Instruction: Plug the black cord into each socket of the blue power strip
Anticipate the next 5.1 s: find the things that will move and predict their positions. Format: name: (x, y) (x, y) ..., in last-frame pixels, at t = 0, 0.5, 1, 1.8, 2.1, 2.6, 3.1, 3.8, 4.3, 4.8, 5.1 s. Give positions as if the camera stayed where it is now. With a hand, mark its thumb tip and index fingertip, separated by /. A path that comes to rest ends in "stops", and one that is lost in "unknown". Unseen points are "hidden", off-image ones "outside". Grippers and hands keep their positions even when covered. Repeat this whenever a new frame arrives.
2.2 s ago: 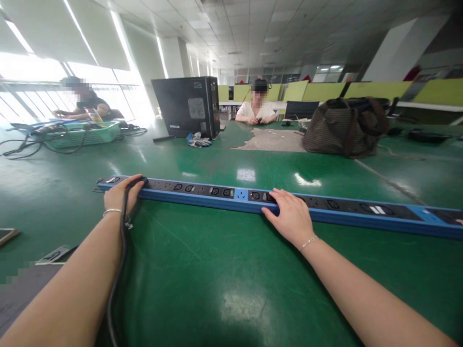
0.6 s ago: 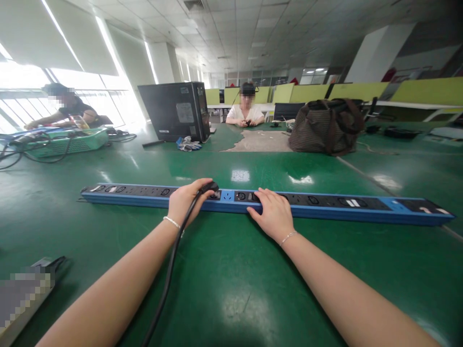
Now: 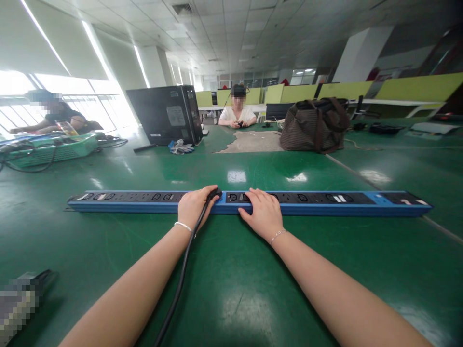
black power plug with cord: (217, 192) (218, 193) (220, 196) (213, 201) (213, 202) (214, 203) (214, 203) (218, 197) (257, 184) (265, 189) (263, 190)
left hand: (217, 196)/(216, 187) (218, 197)/(218, 189) (221, 203)/(222, 192) (211, 206)/(215, 192) (212, 205)/(214, 193) (212, 204)/(214, 193) (212, 205)/(214, 193) (217, 206)/(214, 194) (220, 208)/(214, 193) stops
right hand: (241, 208)/(245, 194) (241, 208)/(245, 194) (242, 208)/(245, 194) (215, 205)/(211, 196) (215, 205)/(211, 196) (215, 204)/(210, 196) (216, 206)/(210, 198) (220, 196)/(216, 188) (252, 188)/(251, 180) (264, 193)/(259, 184) (262, 193)/(257, 186)

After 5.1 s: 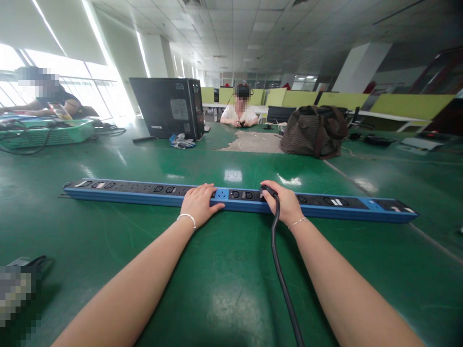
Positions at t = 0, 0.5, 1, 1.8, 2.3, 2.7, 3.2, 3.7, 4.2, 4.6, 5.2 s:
black power plug with cord: (266, 189) (267, 188) (262, 191) (261, 193) (262, 192) (262, 192) (263, 192) (264, 192) (300, 179) (325, 192) (322, 196)
right hand: (265, 192)/(260, 185) (265, 192)/(261, 185) (260, 194)/(256, 186) (260, 195)/(258, 188) (260, 194)/(257, 188) (260, 193)/(257, 188) (261, 192)/(256, 188) (261, 192)/(257, 189) (306, 175)/(300, 171) (329, 188)/(322, 186) (321, 196)/(314, 192)

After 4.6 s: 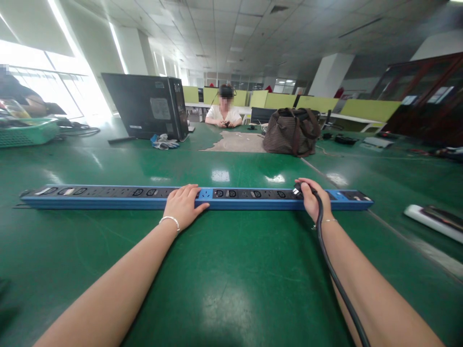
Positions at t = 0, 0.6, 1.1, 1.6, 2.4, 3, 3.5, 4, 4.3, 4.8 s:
black power plug with cord: (300, 187) (297, 190) (296, 192) (296, 192) (294, 191) (296, 191) (297, 192) (296, 191) (296, 190) (340, 188)
right hand: (302, 183)/(297, 182) (296, 191)/(291, 188) (295, 191)/(290, 188) (294, 192)/(290, 188) (293, 191)/(288, 189) (294, 192)/(289, 186) (294, 193)/(290, 186) (295, 191)/(292, 189) (302, 186)/(298, 185) (344, 188)/(336, 187)

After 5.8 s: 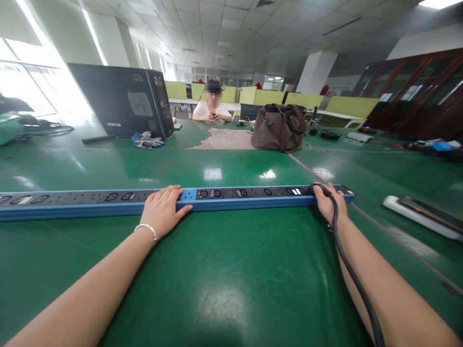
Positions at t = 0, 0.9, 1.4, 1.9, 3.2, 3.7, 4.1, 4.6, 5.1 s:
black power plug with cord: (316, 186) (316, 187) (317, 187) (337, 184) (325, 186) stops
right hand: (316, 188)/(312, 185) (315, 189)/(313, 185) (315, 187)/(316, 186) (341, 186)/(339, 182) (326, 187)/(324, 183) (327, 189)/(327, 183) stops

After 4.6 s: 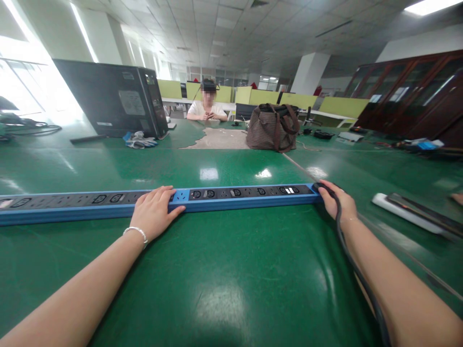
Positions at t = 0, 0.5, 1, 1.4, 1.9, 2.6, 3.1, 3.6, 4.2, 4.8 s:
black power plug with cord: (318, 186) (318, 185) (332, 180) (311, 184) stops
right hand: (320, 190)/(319, 183) (320, 189)/(322, 183) (340, 180)/(335, 178) (316, 183)/(314, 179) (313, 185)/(312, 180) (308, 187)/(307, 181) (309, 189)/(307, 183) (310, 190)/(307, 183) (309, 190)/(307, 182) (310, 188)/(308, 187)

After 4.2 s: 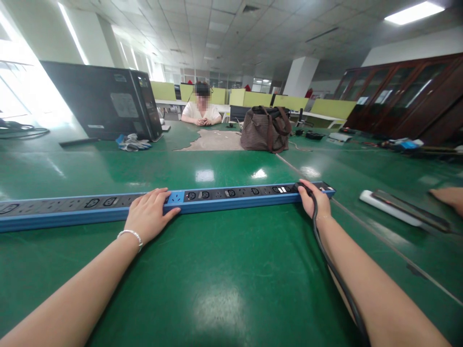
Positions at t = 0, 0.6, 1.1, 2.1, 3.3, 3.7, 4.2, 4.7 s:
black power plug with cord: (300, 185) (301, 185) (292, 185) (270, 186) (269, 188) (270, 187) (274, 180) (227, 185)

